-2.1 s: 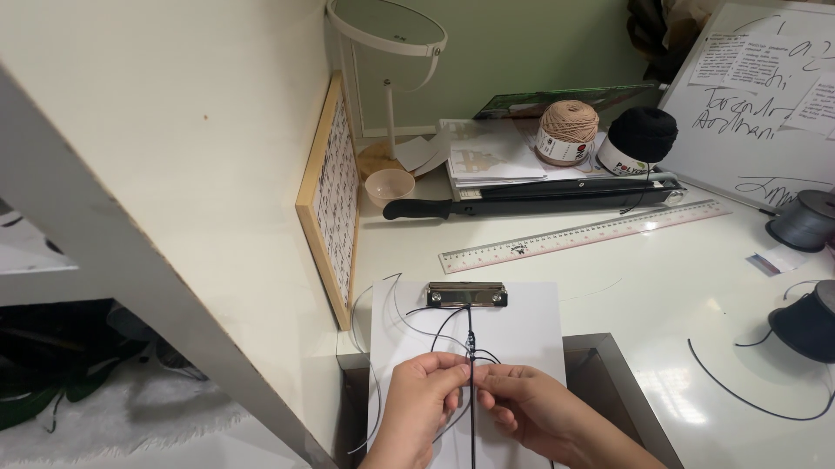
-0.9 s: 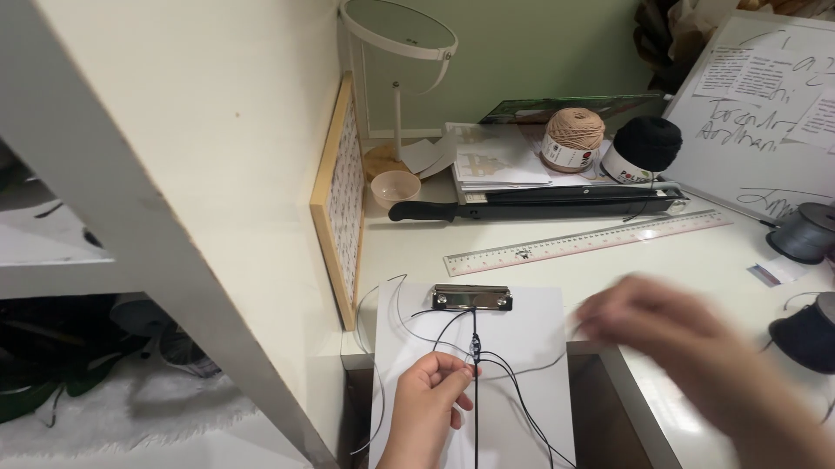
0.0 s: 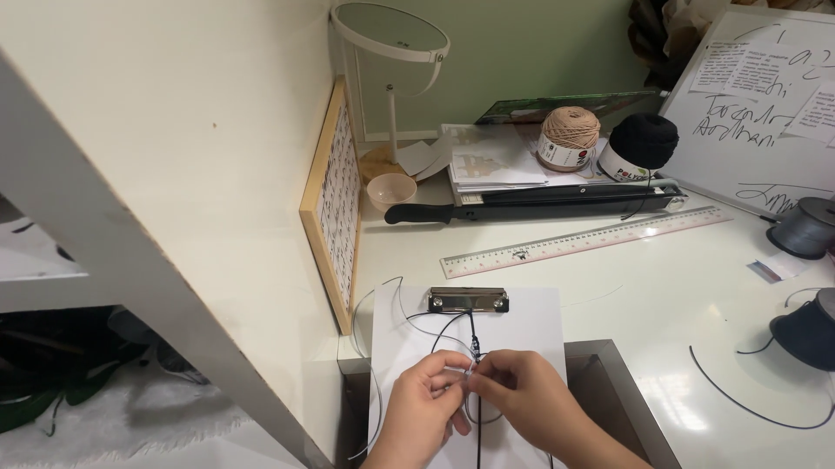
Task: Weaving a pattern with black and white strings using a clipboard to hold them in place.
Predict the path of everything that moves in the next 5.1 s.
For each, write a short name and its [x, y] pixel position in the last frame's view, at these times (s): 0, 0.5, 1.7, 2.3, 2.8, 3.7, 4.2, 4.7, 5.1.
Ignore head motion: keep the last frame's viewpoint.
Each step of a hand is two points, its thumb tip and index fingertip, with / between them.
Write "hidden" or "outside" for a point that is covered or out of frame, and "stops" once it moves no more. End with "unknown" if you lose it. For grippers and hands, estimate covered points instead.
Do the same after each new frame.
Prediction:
left hand: [458, 388]/[475, 372] [439, 377]/[442, 393] [293, 425]/[289, 454] [240, 422]/[249, 440] [298, 445]/[279, 449] [459, 367]/[463, 376] [463, 368]/[467, 374] [456, 365]/[461, 371] [451, 370]/[455, 379]
right hand: [472, 380]/[477, 398] [501, 447]/[508, 454] [463, 370]/[456, 376] [467, 370]/[469, 387] [467, 370]/[470, 385] [473, 372]/[474, 383] [477, 372]/[480, 383] stops

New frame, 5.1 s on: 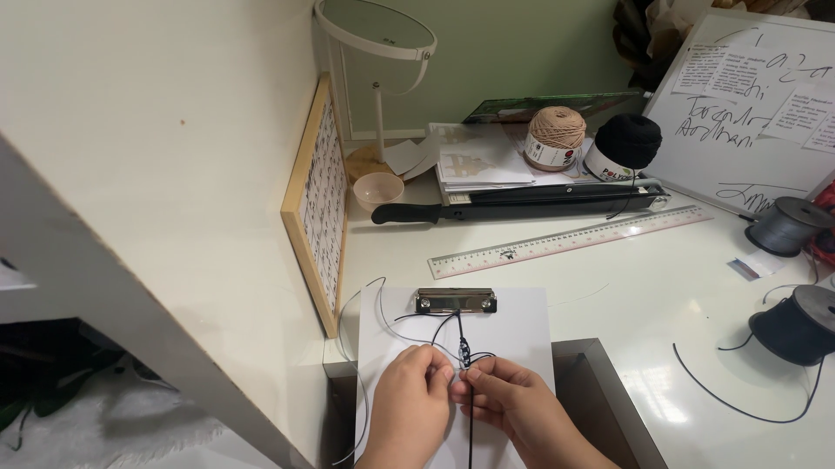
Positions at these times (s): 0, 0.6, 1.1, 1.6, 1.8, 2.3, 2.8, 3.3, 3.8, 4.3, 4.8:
left hand: [441, 371]/[445, 380] [443, 372]/[447, 379] [439, 370]/[441, 377] [437, 361]/[448, 353] [446, 364]/[455, 358] [461, 371]/[452, 366] [454, 367]/[460, 367] [444, 364]/[455, 373] [447, 354]/[456, 372] stops
right hand: [468, 371]/[471, 381] [466, 373]/[465, 386] [466, 373]/[468, 383] [463, 373]/[465, 383] [479, 380]/[480, 388] [455, 343]/[455, 348] [484, 371]/[498, 369] [517, 362]/[531, 325] [478, 367]/[472, 366] [473, 368]/[471, 372] [469, 364]/[468, 370]

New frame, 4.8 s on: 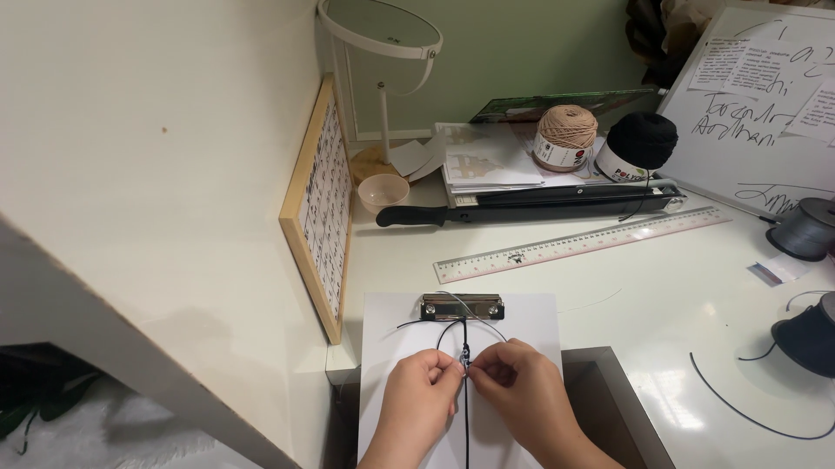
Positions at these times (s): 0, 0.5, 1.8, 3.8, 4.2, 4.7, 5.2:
left hand: [457, 367]/[461, 384] [453, 377]/[452, 375] [453, 378]/[453, 379] [405, 467]/[419, 459] [452, 383]/[450, 384] [435, 392]/[435, 396] [418, 389]/[417, 399]
right hand: [474, 372]/[474, 378] [472, 372]/[468, 377] [469, 375]/[467, 381] [480, 394]/[477, 399] [476, 395]/[473, 397] [456, 387]/[447, 398] [457, 382]/[457, 397]

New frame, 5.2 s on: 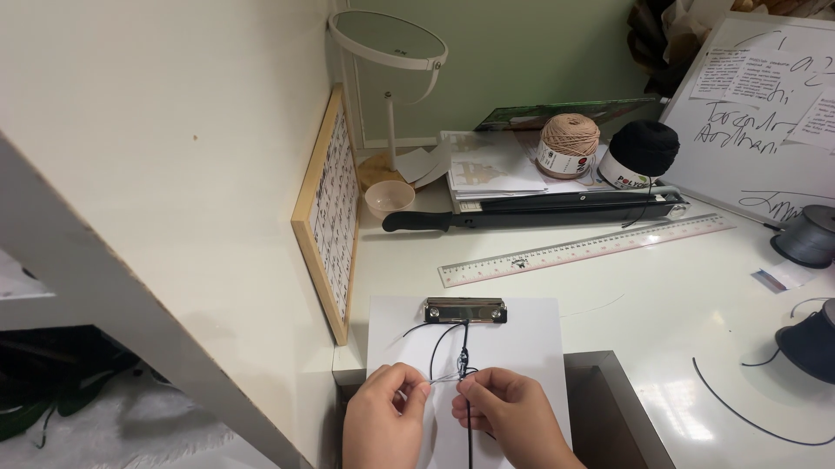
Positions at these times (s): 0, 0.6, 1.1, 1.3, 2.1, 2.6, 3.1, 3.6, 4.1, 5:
left hand: [423, 389]/[422, 398] [417, 390]/[414, 404] [456, 374]/[462, 375] [474, 359]/[463, 379] [461, 369]/[466, 372] [460, 371]/[461, 377] [453, 373]/[459, 372] [462, 371]/[460, 378] [462, 374]/[458, 376] [450, 379]/[455, 386]
right hand: [462, 382]/[462, 397] [466, 381]/[466, 397] [470, 383]/[465, 397] [469, 384]/[466, 399] [474, 378]/[469, 390] [475, 377]/[472, 390] [474, 374]/[476, 383] [473, 376]/[481, 386] [475, 375]/[476, 387] [474, 376]/[473, 391]

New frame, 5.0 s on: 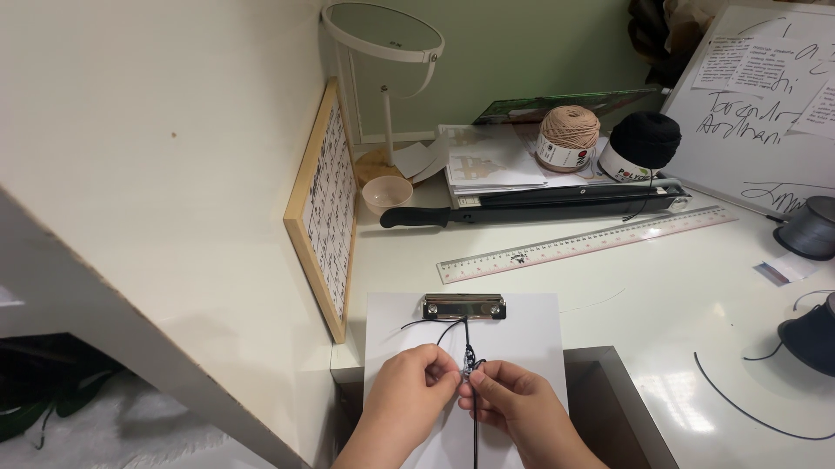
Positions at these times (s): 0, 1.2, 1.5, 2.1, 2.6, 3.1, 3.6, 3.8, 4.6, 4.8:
left hand: [449, 376]/[454, 382] [456, 367]/[463, 371] [453, 371]/[462, 373] [454, 370]/[463, 373] [455, 370]/[461, 375] [454, 367]/[459, 363] [462, 370]/[466, 367] [461, 379]/[458, 375] [466, 377]/[452, 382] [459, 375]/[462, 384]
right hand: [474, 373]/[472, 387] [477, 372]/[474, 389] [478, 372]/[485, 383] [484, 371]/[478, 372] [477, 374]/[474, 375] [480, 376]/[478, 380] [480, 375]/[477, 378] [475, 376]/[474, 380] [472, 373]/[479, 372] [474, 374]/[480, 371]

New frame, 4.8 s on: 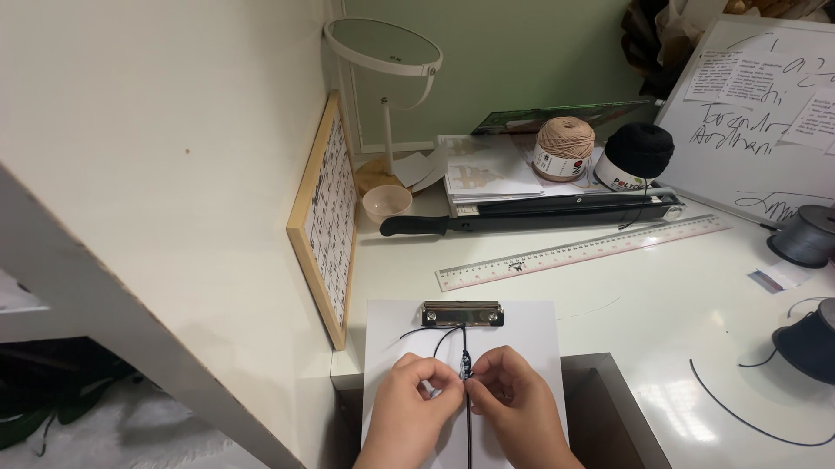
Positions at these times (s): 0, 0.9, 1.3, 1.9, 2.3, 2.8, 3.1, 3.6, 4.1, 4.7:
left hand: [457, 385]/[460, 394] [390, 361]/[390, 334] [441, 391]/[448, 385] [450, 381]/[450, 387] [438, 386]/[440, 393] [434, 388]/[437, 398] [443, 394]/[445, 398] [457, 402]/[456, 408] [468, 377]/[469, 384] [464, 376]/[474, 385]

